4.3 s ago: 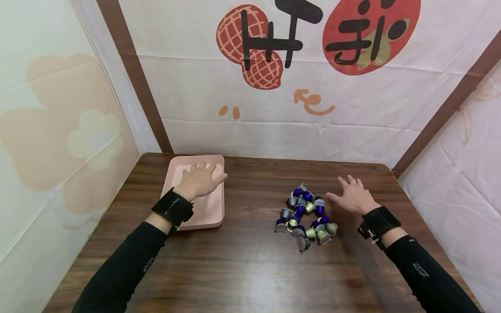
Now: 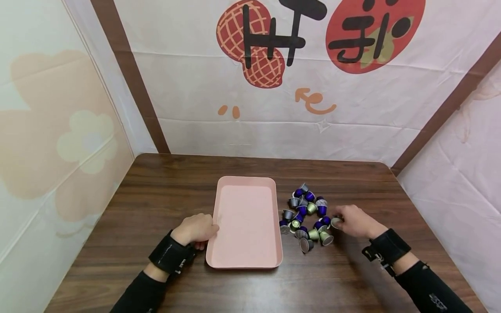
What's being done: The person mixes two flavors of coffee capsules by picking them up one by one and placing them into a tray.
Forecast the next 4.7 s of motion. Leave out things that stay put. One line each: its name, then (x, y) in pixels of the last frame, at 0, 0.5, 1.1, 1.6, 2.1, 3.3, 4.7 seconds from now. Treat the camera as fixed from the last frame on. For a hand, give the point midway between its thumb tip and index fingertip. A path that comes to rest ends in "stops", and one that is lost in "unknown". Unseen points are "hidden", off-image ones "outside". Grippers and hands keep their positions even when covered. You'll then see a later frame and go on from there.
green coffee capsule: (337, 223) (322, 206) (278, 195) (263, 197) (258, 194) stops
right hand: (322, 220) (306, 206) (264, 198) (250, 198) (244, 193) (310, 230) (313, 243)

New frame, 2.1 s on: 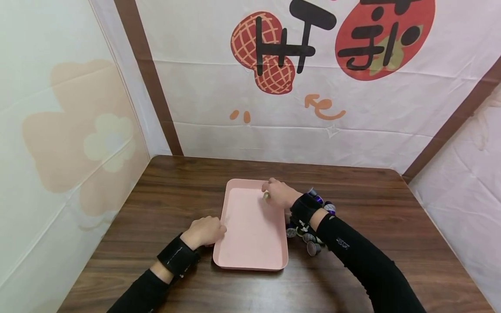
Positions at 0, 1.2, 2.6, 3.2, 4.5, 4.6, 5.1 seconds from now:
green coffee capsule: hidden (334, 241) (335, 245) (314, 227) (265, 209) (265, 209) (274, 218)
right hand: (253, 195) (318, 232) (321, 246) (299, 228) (258, 206) (263, 205) (285, 217)

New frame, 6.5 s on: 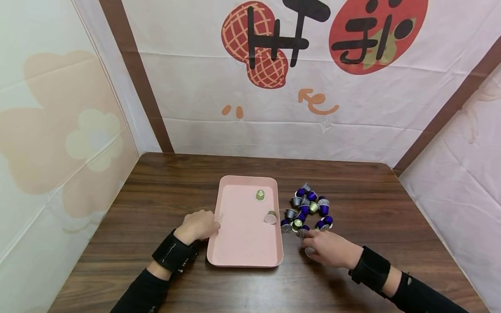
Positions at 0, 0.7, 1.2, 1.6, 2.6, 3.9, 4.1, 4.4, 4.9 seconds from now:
dark gray coffee capsule: (310, 251) (300, 247) (277, 239) (268, 243) stops
green coffee capsule: hidden hidden hidden hidden hidden (319, 237) (319, 241) (317, 239) (296, 237)
right hand: (297, 253) (285, 249) (263, 240) (254, 245) (273, 233) (306, 239) (306, 244) (303, 241) (281, 239)

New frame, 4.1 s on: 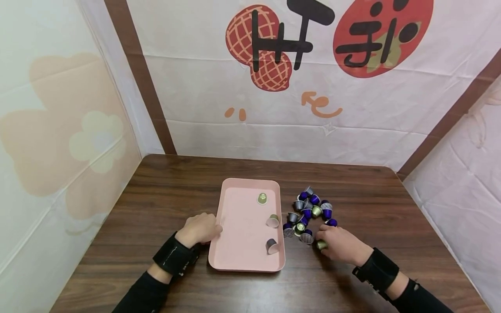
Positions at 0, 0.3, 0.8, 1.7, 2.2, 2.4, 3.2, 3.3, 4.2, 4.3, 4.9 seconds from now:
green coffee capsule: (322, 245) (320, 243) (298, 240) (260, 248) (256, 255) stops
blue coffee capsule: (307, 237) (307, 237) (307, 237) (307, 237) (307, 237) (307, 238) (307, 239) (307, 241) (306, 245) (304, 243) (289, 240)
right hand: (308, 248) (306, 245) (284, 243) (247, 250) (254, 239) (269, 229) (294, 239) (295, 240) (291, 245) (290, 244) (276, 239)

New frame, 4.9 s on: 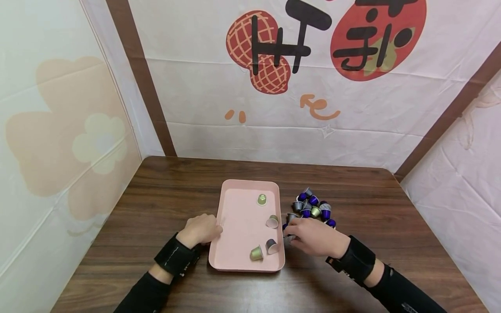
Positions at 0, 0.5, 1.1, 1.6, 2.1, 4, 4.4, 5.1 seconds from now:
blue coffee capsule: (289, 239) (268, 237) (254, 238) (262, 239) stops
green coffee capsule: hidden hidden hidden hidden (298, 228) (285, 222) (262, 231) (241, 244)
right hand: (276, 239) (255, 239) (249, 238) (269, 222) (283, 227) (272, 224) (253, 234) (251, 229)

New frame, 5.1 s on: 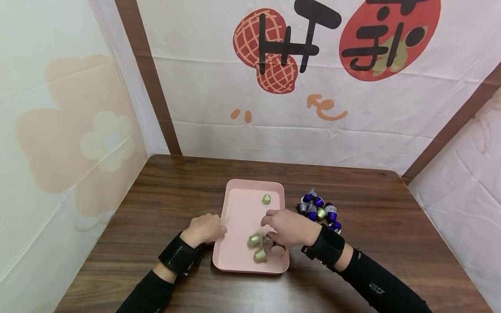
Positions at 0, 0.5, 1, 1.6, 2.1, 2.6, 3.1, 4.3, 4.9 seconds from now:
blue coffee capsule: (292, 233) (292, 233) (293, 235) (295, 242) (296, 245) (300, 238) (289, 230) (257, 229) (259, 233)
right hand: (255, 230) (282, 225) (280, 235) (281, 239) (281, 247) (284, 240) (271, 233) (243, 233) (248, 223)

